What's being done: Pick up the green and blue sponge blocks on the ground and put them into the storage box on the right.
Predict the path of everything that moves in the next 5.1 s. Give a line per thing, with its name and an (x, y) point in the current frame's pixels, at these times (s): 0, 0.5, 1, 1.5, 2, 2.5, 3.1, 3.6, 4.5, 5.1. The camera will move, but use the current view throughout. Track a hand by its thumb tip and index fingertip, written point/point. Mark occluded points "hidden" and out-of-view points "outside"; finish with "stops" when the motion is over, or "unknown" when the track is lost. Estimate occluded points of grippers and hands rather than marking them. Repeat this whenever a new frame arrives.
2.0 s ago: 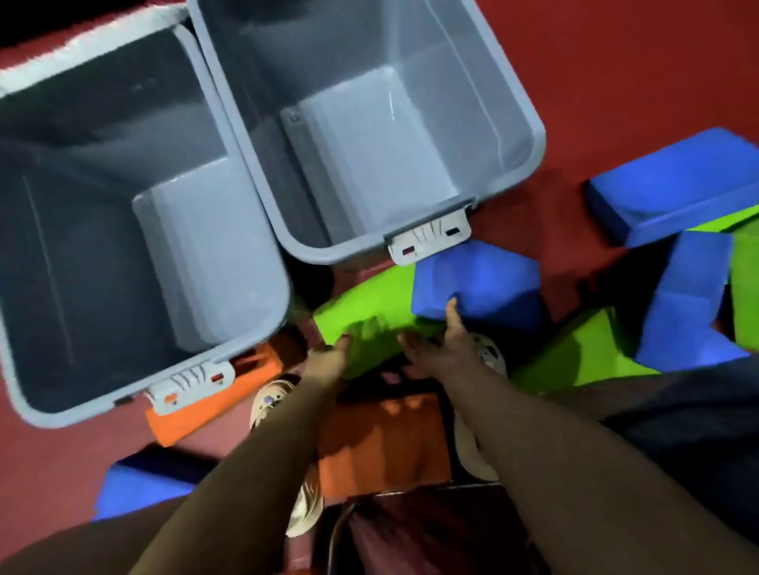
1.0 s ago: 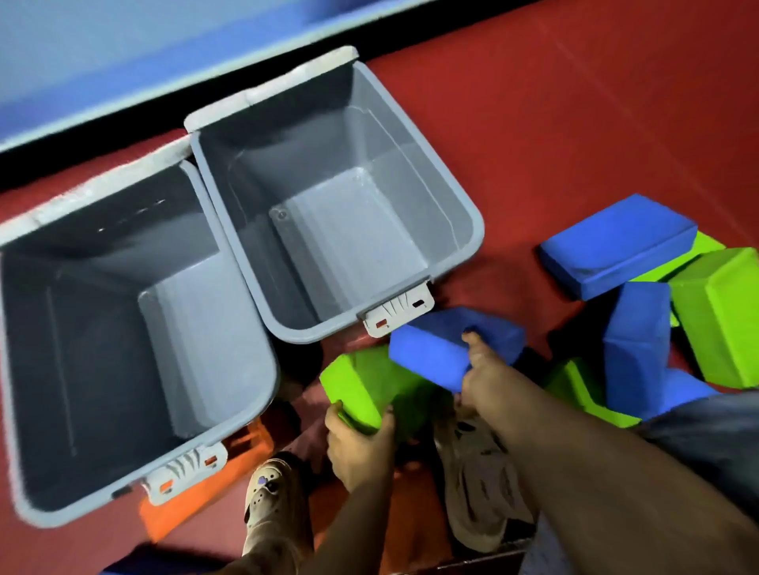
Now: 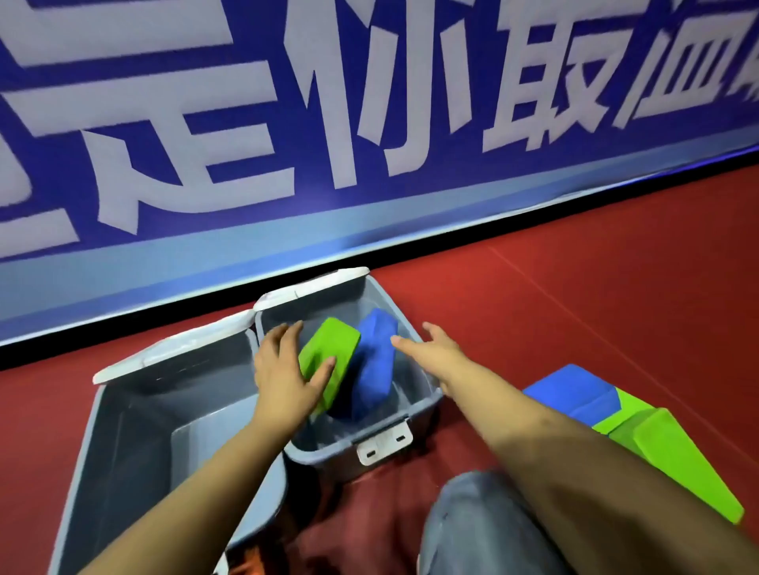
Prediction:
green sponge block: (328, 359) (358, 409) stops
blue sponge block: (372, 362) (350, 384) stops
blue sponge block: (592, 485) (592, 485) (592, 485) (570, 481) (505, 418) (502, 476) (494, 438) (344, 314) (311, 369) (311, 369)
green sponge block: (538, 553) (538, 553) (538, 553) (538, 553) (538, 553) (538, 553) (539, 499) (409, 335) (375, 330) (375, 330)
left hand: (333, 359)/(299, 327) (558, 433)/(518, 378) (582, 446)/(541, 428) (558, 444)/(507, 425) (525, 452)/(486, 400) (498, 493)/(500, 440) (508, 450)/(493, 390) (367, 352)/(348, 300) (593, 402)/(587, 338) (544, 411)/(514, 407)
right hand: (392, 340)/(421, 325) (619, 498)/(623, 515) (616, 495)/(584, 497) (572, 485)/(549, 484) (536, 484)/(515, 490) (539, 547)/outside (554, 499)/(581, 499) (434, 337)/(451, 332) (711, 497)/(716, 508) (680, 476)/(639, 472)

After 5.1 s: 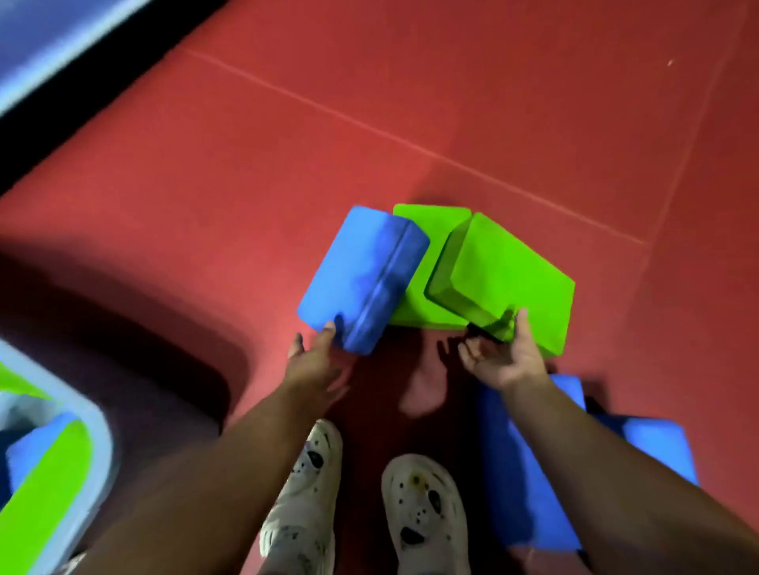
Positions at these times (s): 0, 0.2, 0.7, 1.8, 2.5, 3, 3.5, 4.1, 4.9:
blue sponge block: (363, 279) (364, 277) (324, 274) outside stops
green sponge block: (504, 282) (503, 280) (504, 316) outside stops
blue sponge block: (528, 468) (528, 468) (528, 468) hidden (551, 469) (534, 462) (510, 413) hidden outside
blue sponge block: (652, 445) (652, 445) (652, 445) (652, 445) (646, 504) (628, 509) (573, 453) (62, 378) outside
left hand: (333, 322)/(300, 331) (342, 309)/(340, 324) (291, 303)/(227, 267) unknown
right hand: (513, 306)/(472, 324) (524, 306)/(492, 319) (530, 325)/(514, 340) (317, 536)/(403, 456) (619, 512)/(718, 490) (600, 510)/(689, 499) (565, 460)/(651, 443) outside outside

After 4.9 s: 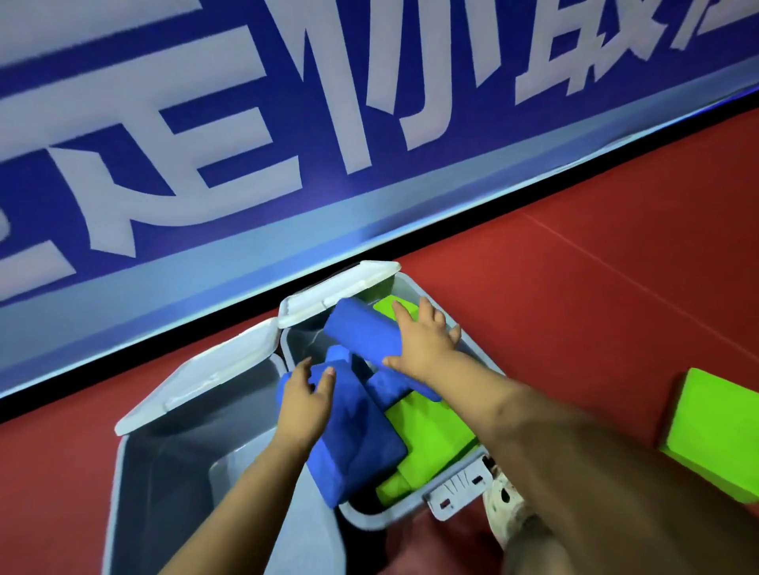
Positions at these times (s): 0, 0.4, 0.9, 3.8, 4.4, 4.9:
green sponge block: (715, 433) (715, 433) (715, 433) (330, 492) (394, 409) (431, 279)
blue sponge block: (377, 344) (353, 374) stops
orange sponge block: hidden hidden hidden outside (351, 560) (332, 330)
left hand: (332, 369)/(313, 357) (471, 348)/(454, 326) (693, 390)/(664, 375) outside outside/(238, 568) (311, 275)/(260, 279)
right hand: (385, 357)/(397, 296) (542, 384)/(561, 339) (747, 434)/outside (369, 497)/(392, 457) (419, 411)/(458, 374) (423, 354)/(433, 295)

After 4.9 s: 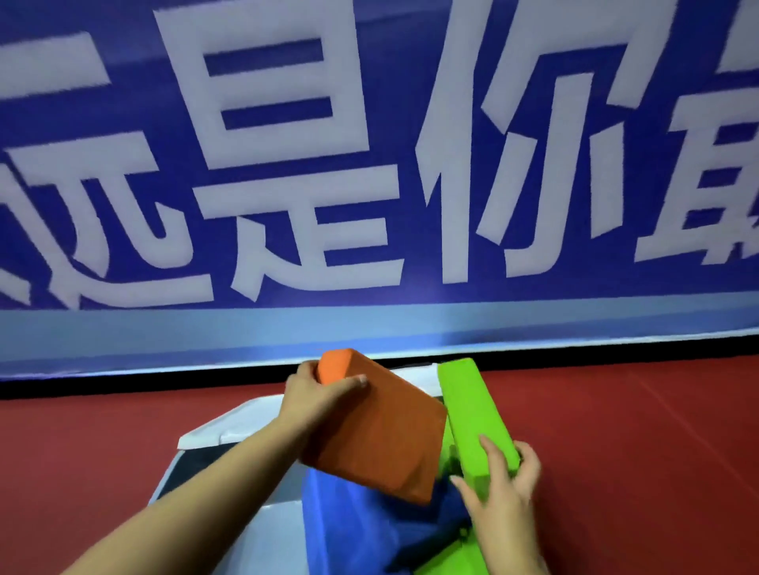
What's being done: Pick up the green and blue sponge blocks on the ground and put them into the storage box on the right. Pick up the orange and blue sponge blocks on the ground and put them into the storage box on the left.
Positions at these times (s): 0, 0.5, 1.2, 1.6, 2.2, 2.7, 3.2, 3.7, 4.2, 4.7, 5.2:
green sponge block: (477, 421) (478, 500) (489, 493) (497, 510) stops
orange sponge block: (377, 424) (397, 386) (418, 428) stops
left hand: (367, 378)/(328, 364) (423, 375)/(392, 332) (445, 469)/(436, 416) (262, 548)/(248, 477) outside outside outside outside outside outside outside
right hand: (448, 495)/(473, 438) outside/(460, 553) (464, 530)/(483, 481) (301, 572)/(324, 512) outside outside outside outside outside outside outside

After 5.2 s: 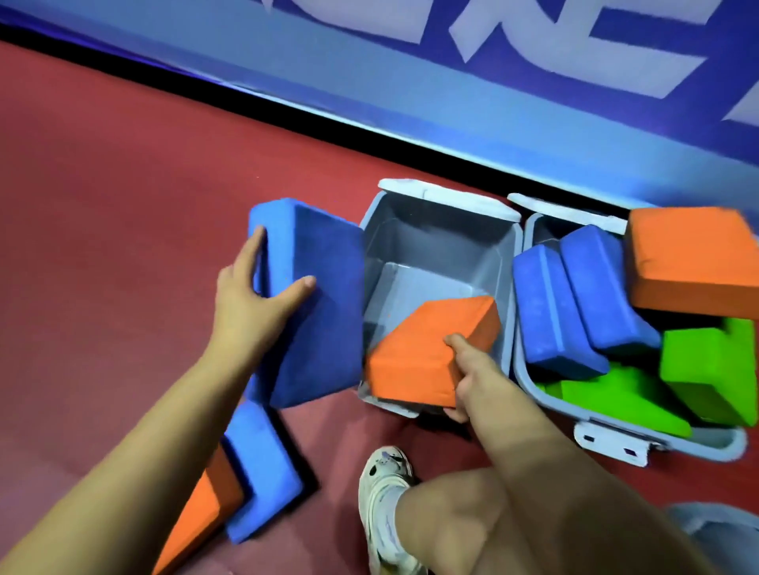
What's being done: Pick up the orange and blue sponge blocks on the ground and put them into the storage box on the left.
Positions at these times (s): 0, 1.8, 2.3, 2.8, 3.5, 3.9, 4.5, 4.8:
orange sponge block: (429, 350) (382, 314) stops
blue sponge block: (308, 302) (407, 249) stops
orange sponge block: hidden (260, 449) (287, 445) (310, 442) (426, 310) (450, 336) (445, 343) (445, 343)
orange sponge block: (167, 494) (167, 494) (175, 504) (183, 513) (293, 306) (396, 324) (397, 340) (397, 340)
left hand: (311, 280)/(260, 228) (197, 446)/(207, 417) unknown
right hand: (432, 330)/(444, 347) (251, 442)/(293, 411) unknown

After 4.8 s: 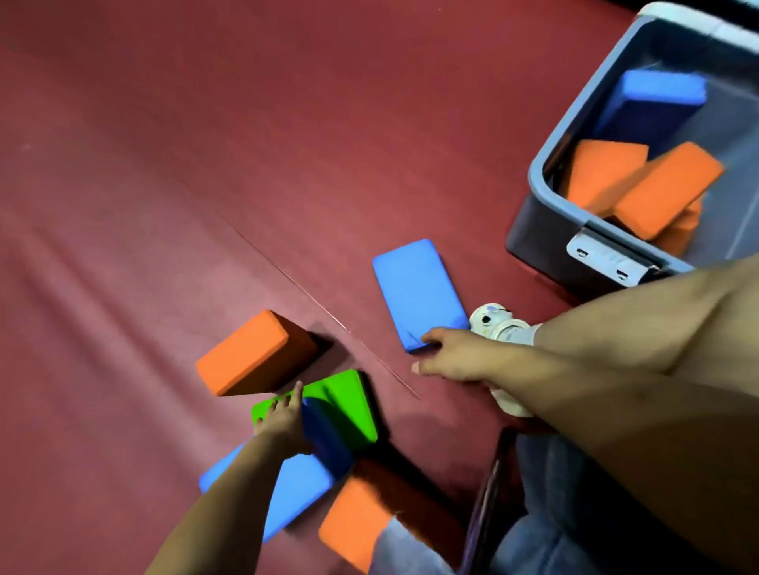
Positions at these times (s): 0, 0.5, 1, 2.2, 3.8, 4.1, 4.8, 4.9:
orange sponge block: (254, 353) (254, 353) (254, 353) (731, 56) (566, 187) (566, 187) hidden hidden
blue sponge block: (285, 474) (309, 475) (372, 347) outside hidden hidden hidden hidden
orange sponge block: (368, 516) (368, 516) (368, 516) (368, 516) (368, 516) (396, 539) (396, 374) (398, 362)
left hand: (314, 449)/(294, 379) (327, 457)/(314, 396) (350, 332)/(341, 269) (664, 109)/(634, 3) unknown
right hand: (412, 367)/(422, 333) (415, 372)/(422, 328) (406, 356)/(399, 281) outside (420, 357)/(428, 339) (424, 366)/(437, 340) (424, 354)/(451, 316) (424, 335)/(455, 311)

